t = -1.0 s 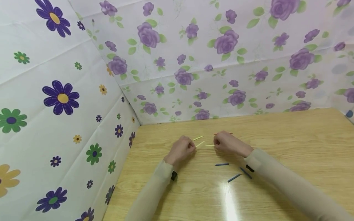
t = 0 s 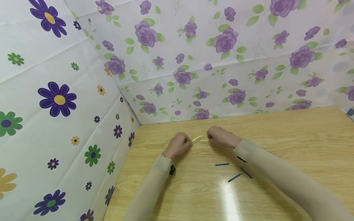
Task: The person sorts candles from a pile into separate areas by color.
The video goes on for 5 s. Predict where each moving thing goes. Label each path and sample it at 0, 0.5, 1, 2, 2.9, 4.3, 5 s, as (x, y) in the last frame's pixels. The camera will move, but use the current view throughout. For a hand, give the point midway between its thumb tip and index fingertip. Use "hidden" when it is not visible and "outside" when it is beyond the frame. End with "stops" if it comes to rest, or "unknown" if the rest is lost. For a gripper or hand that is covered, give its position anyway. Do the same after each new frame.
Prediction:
left hand: (189, 142) (187, 140) (187, 139) (187, 140) (188, 139) (206, 149) (208, 157)
right hand: (209, 139) (207, 137) (205, 137) (204, 138) (208, 137) (226, 149) (237, 161)

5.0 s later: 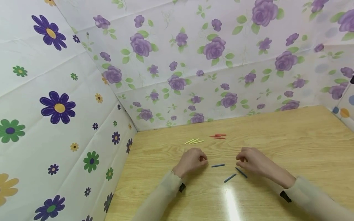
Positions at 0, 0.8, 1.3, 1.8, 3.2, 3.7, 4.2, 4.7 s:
blue candle: (218, 166) (218, 166) (218, 165) (218, 166) (219, 165) (221, 161) (224, 158) (228, 155)
blue candle: (241, 173) (240, 171) (241, 172) (241, 172) (238, 172) (240, 169) (244, 163) (248, 158)
left hand: (204, 160) (207, 164) (209, 165) (209, 165) (210, 163) (211, 161) (214, 158) (218, 154)
right hand: (232, 162) (242, 175) (242, 178) (240, 177) (240, 174) (241, 170) (246, 165) (250, 160)

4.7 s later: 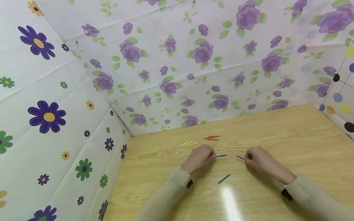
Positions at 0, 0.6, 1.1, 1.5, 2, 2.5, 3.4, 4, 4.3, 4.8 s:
blue candle: (221, 156) (225, 148) (227, 146) (228, 143) (231, 140) (233, 140) (235, 141) stops
blue candle: (241, 158) (244, 149) (245, 145) (245, 142) (244, 139) (243, 138) (240, 138) stops
left hand: (212, 155) (216, 148) (217, 146) (219, 142) (221, 139) (223, 138) (225, 139) stops
right hand: (243, 160) (245, 152) (246, 147) (246, 145) (246, 141) (245, 139) (242, 139) stops

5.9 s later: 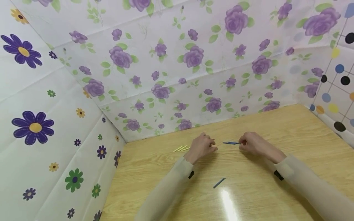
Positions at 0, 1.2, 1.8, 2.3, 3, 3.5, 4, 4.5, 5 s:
left hand: (213, 146) (207, 166) (207, 177) (208, 183) stops
right hand: (235, 145) (225, 163) (220, 172) (221, 177) stops

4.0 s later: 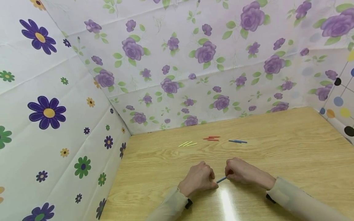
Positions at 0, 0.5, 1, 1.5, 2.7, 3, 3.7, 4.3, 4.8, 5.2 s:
blue candle: (222, 180) (221, 179) (221, 179) (222, 176) (227, 160) (229, 157) (232, 149) (235, 143) (237, 139) (239, 138)
right hand: (224, 177) (222, 176) (224, 176) (225, 174) (229, 160) (231, 157) (234, 150) (237, 143) (238, 140) (240, 138)

